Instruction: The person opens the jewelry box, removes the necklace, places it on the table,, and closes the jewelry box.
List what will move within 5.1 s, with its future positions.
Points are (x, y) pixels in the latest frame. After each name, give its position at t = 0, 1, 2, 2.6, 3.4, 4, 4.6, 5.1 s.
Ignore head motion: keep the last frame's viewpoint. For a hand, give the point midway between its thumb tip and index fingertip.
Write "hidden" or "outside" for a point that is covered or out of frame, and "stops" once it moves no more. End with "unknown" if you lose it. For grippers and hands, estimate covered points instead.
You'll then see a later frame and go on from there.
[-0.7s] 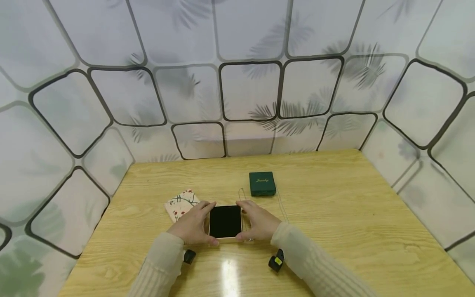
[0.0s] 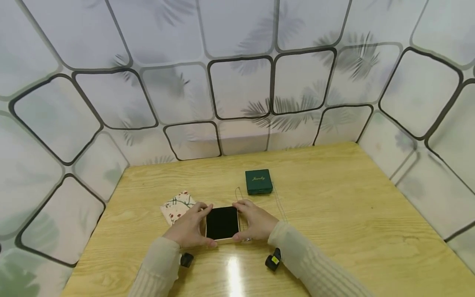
cream floral jewelry box lid: (179, 208) (179, 208) (184, 207) (191, 203) (219, 215) (224, 220) stops
left hand: (216, 223) (216, 224) (181, 209) (188, 204) (216, 217) (221, 222) stops

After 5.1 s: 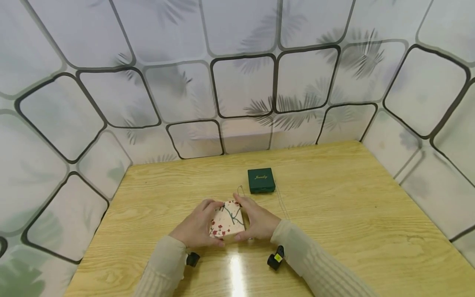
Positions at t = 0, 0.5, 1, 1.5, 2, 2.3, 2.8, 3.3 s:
cream floral jewelry box lid: (227, 220) (228, 223) (227, 224) (229, 222) (224, 217) (222, 209) (221, 198) (222, 190)
left hand: (225, 223) (223, 224) (225, 227) (229, 224) (224, 218) (220, 211) (220, 200) (221, 193)
right hand: (233, 214) (233, 216) (232, 218) (233, 217) (244, 205) (265, 193) (293, 191) (295, 193)

